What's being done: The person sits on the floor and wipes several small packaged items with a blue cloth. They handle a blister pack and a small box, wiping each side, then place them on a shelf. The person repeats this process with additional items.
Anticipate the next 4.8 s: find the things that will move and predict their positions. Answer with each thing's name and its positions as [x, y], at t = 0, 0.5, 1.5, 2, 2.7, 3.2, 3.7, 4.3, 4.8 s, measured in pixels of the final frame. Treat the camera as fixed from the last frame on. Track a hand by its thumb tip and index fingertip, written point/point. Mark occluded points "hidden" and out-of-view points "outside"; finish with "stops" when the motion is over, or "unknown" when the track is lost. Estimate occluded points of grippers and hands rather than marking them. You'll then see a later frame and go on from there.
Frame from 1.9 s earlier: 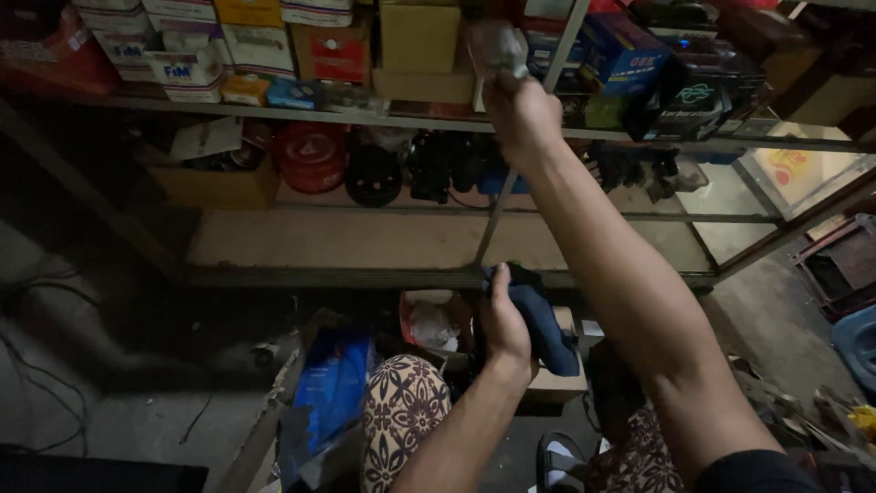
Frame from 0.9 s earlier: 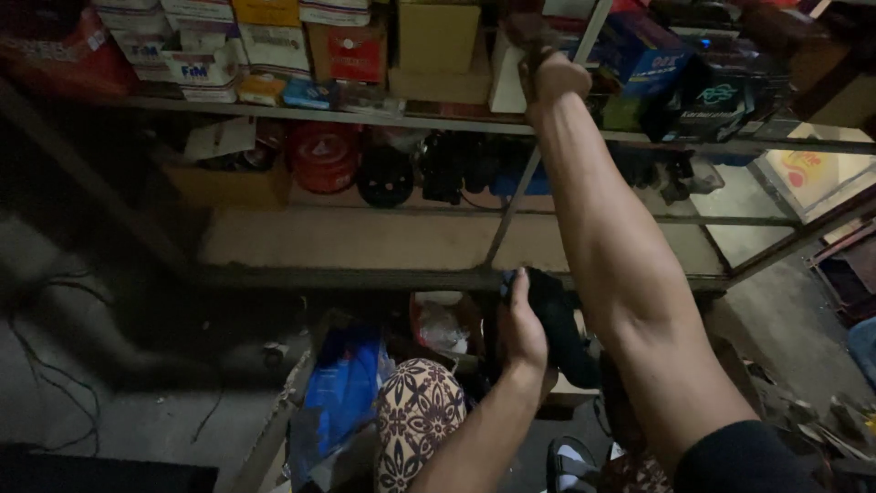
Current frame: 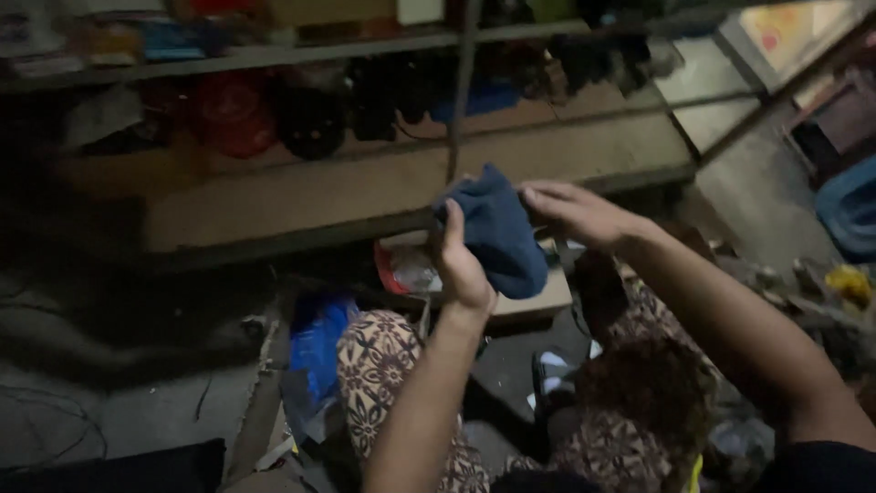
blue cloth: [498, 233] [569, 197] [680, 189] [656, 169] [595, 205] [571, 187] [599, 137] [580, 187] [535, 252]
white blister-like LED module with wire loop: hidden [547, 284] [510, 300] [552, 230] [555, 192] [542, 189] [520, 184] [508, 202] [478, 180]
left hand: [448, 206]/[471, 187] [508, 182]/[503, 165] [519, 310]/[510, 292] [550, 238]/[566, 220] [562, 211]/[563, 186] [556, 213]/[551, 187] [516, 198]/[523, 166] [499, 212]/[507, 177] [466, 191]/[483, 159]
right hand: [526, 194]/[506, 200] [589, 201]/[567, 203] [680, 183]/[673, 171] [639, 198]/[673, 158] [601, 218]/[602, 200] [577, 211]/[573, 173] [593, 171]/[607, 116] [599, 206]/[605, 161] [562, 264]/[543, 210]

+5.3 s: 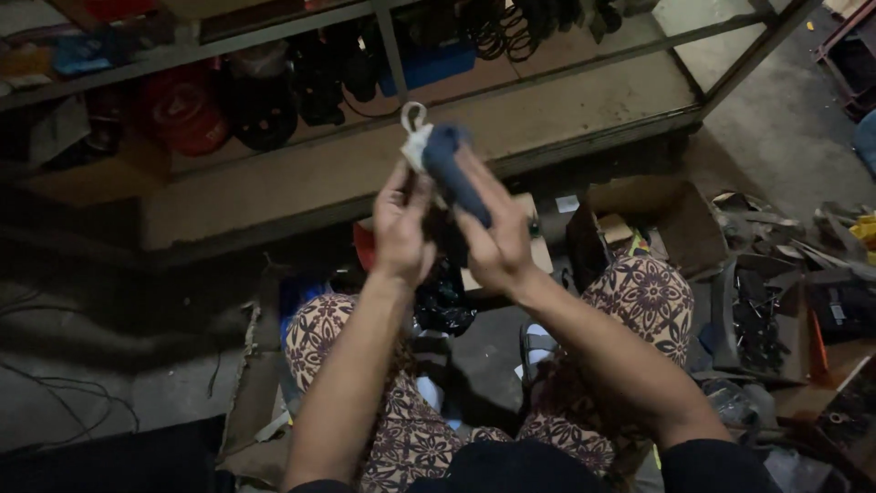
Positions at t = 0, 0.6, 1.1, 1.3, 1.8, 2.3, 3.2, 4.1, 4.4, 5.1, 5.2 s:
blue cloth: [454, 171] [464, 179] [486, 180] [485, 171] [447, 190] [485, 177] [517, 172] [506, 190] [465, 176] [480, 192] [488, 193]
white blister-like LED module with wire loop: [419, 148] [433, 190] [446, 176] [443, 196] [426, 214] [423, 202] [447, 199] [451, 195] [449, 205] [456, 221] [463, 225]
left hand: [434, 180]/[433, 145] [406, 189]/[431, 169] [442, 192]/[430, 163] [477, 213]/[455, 171] [397, 186]/[439, 173] [377, 183]/[419, 156] [477, 232]/[433, 160] [480, 224]/[432, 163] [466, 219]/[433, 170] [486, 236]/[446, 173] [493, 244]/[457, 177]
right hand: [464, 215]/[461, 156] [456, 198]/[467, 158] [464, 189]/[484, 182] [499, 166]/[494, 151] [451, 225]/[439, 187] [485, 197]/[485, 160] [554, 162]/[544, 131] [553, 149]/[511, 139] [482, 198]/[466, 166] [478, 199]/[479, 185] [484, 191]/[488, 182]

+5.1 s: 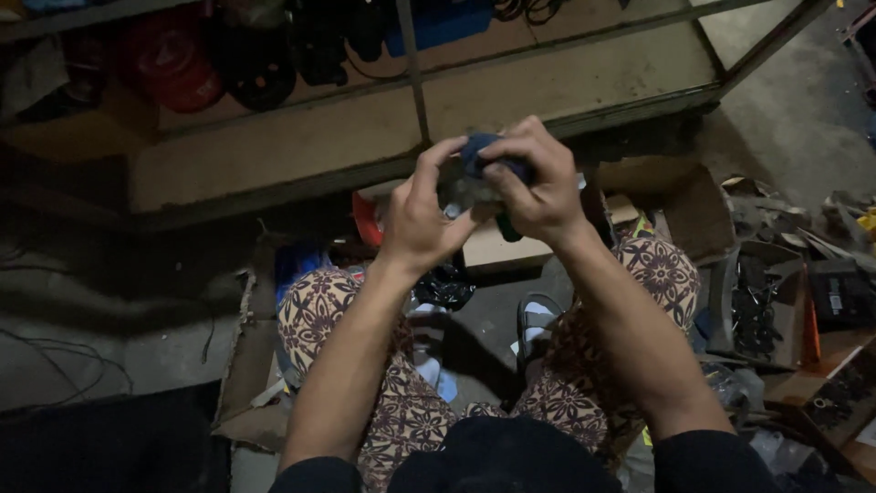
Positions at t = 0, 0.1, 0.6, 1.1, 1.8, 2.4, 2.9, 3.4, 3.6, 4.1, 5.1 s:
blue cloth: [490, 162] [499, 163] [548, 169] [511, 141] [494, 163] [487, 186] [490, 183] [440, 159] [451, 166] [483, 172] [467, 174]
white blister-like LED module with wire loop: [463, 192] [470, 196] [484, 186] [485, 176] [453, 168] [447, 177] [453, 176] [402, 141] [386, 149] [433, 174] [406, 131]
left hand: [493, 209]/[455, 139] [500, 217]/[467, 144] [509, 219]/[476, 145] [500, 184]/[476, 148] [448, 155]/[451, 145] [420, 145]/[455, 147] [429, 147]/[461, 156] [376, 140]/[398, 124] [351, 140]/[380, 127] [393, 146]/[416, 148] [383, 133]/[403, 124]
right hand: [488, 169]/[489, 154] [494, 161]/[499, 151] [604, 92]/[554, 103] [517, 129]/[511, 132] [484, 150]/[491, 132] [454, 243]/[452, 126] [458, 229]/[458, 125] [438, 185]/[429, 137] [452, 176]/[443, 141] [461, 163]/[462, 136] [466, 168]/[475, 144]

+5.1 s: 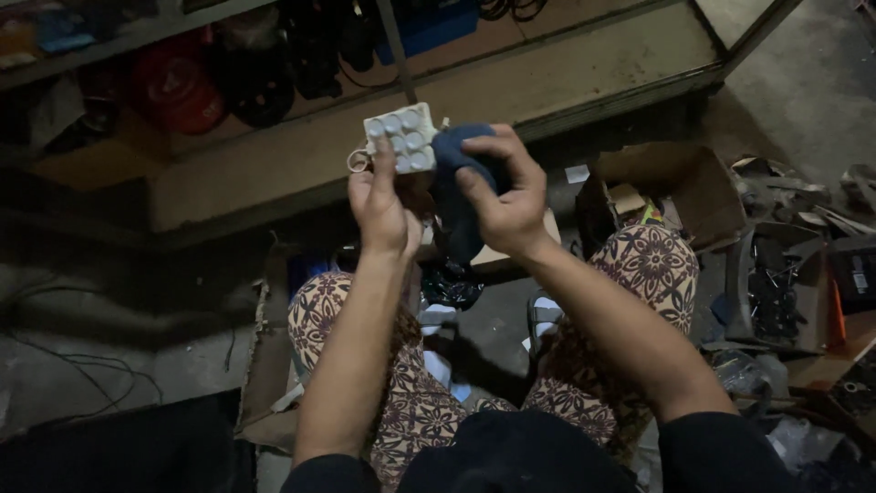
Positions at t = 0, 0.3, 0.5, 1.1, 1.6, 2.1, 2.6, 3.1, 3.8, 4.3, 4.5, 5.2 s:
blue cloth: [461, 178] [475, 180] [490, 154] [524, 184] [525, 171] [482, 163] [495, 159] [516, 157] [512, 163] [551, 150] [524, 172] [501, 142]
white blister-like LED module with wire loop: [401, 140] [386, 145] [438, 156] [484, 173] [477, 167] [429, 144] [453, 152] [497, 182] [497, 188] [493, 179] [494, 190] [504, 165]
left hand: [379, 143]/[399, 133] [367, 148]/[362, 141] [433, 163]/[404, 155] [484, 193]/[446, 180] [478, 182]/[445, 169] [420, 158]/[416, 143] [461, 173]/[441, 128] [509, 215]/[489, 151] [506, 217]/[483, 156] [510, 207]/[481, 148] [508, 214]/[483, 155] [511, 194]/[496, 148]
right hand: [460, 173]/[467, 149] [504, 132]/[498, 118] [540, 115]/[512, 86] [575, 92]/[542, 122] [578, 91]/[532, 108] [458, 173]/[466, 138] [538, 132]/[503, 93] [562, 118]/[520, 88] [520, 115]/[513, 134] [604, 78]/[548, 90] [559, 103]/[528, 121] [542, 112]/[509, 117]

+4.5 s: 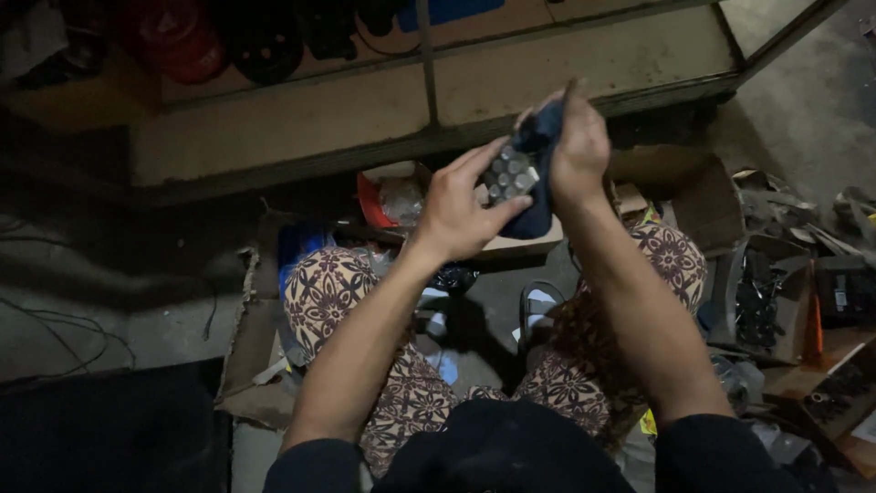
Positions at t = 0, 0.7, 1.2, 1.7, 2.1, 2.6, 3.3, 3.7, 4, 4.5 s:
blue cloth: [539, 157] [519, 125] [555, 143] [557, 164] [520, 162] [504, 167] [470, 136] [470, 126] [484, 127] [492, 133]
white blister-like LED module with wire loop: [509, 174] [522, 148] [502, 138] [512, 144] [495, 144] [474, 131] [578, 102] [494, 146] [508, 136] [517, 122]
left hand: [521, 200]/[501, 136] [527, 179]/[515, 130] [487, 144]/[486, 125] [510, 159]/[500, 134] [475, 137]/[493, 128] [457, 132]/[472, 111] [467, 144]/[438, 89] [442, 146]/[457, 105] [485, 150]/[480, 114] [490, 150]/[488, 129]
right hand: [584, 89]/[548, 105] [565, 97]/[528, 99] [607, 69]/[554, 73] [601, 83]/[552, 92] [559, 94]/[526, 82] [488, 126]/[506, 100] [586, 91]/[579, 69] [495, 152]/[512, 119] [525, 129]/[510, 103] [535, 122]/[512, 96]

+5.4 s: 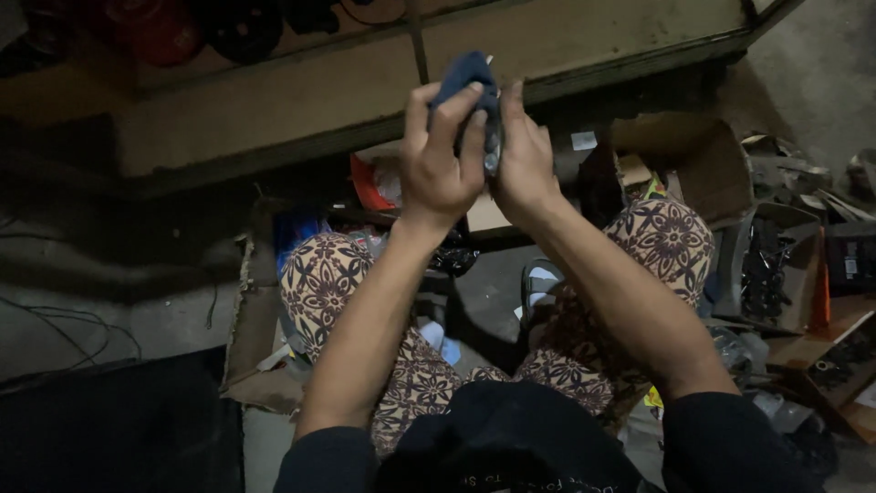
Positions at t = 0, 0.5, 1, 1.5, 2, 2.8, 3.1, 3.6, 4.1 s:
blue cloth: [463, 93] [492, 111] [467, 105] [526, 143] [501, 143] [512, 143] [508, 150] [485, 131] [438, 105]
white blister-like LED module with wire loop: [491, 130] [570, 86] [520, 112] [568, 77] [522, 95] [531, 85] [523, 97] [537, 90] [527, 106]
left hand: [487, 121]/[481, 93] [507, 147]/[505, 121] [473, 130]/[474, 97] [533, 177]/[541, 143] [509, 158]/[506, 119] [510, 178]/[504, 116] [503, 186]/[501, 126] [476, 165]/[483, 123] [450, 139]/[432, 104]
right hand: [528, 87]/[478, 105] [632, 52]/[558, 33] [572, 69]/[514, 58] [631, 50]/[557, 42] [583, 69]/[535, 46] [580, 63]/[542, 53] [583, 51]/[530, 46] [593, 61]/[523, 56] [581, 68]/[513, 68]

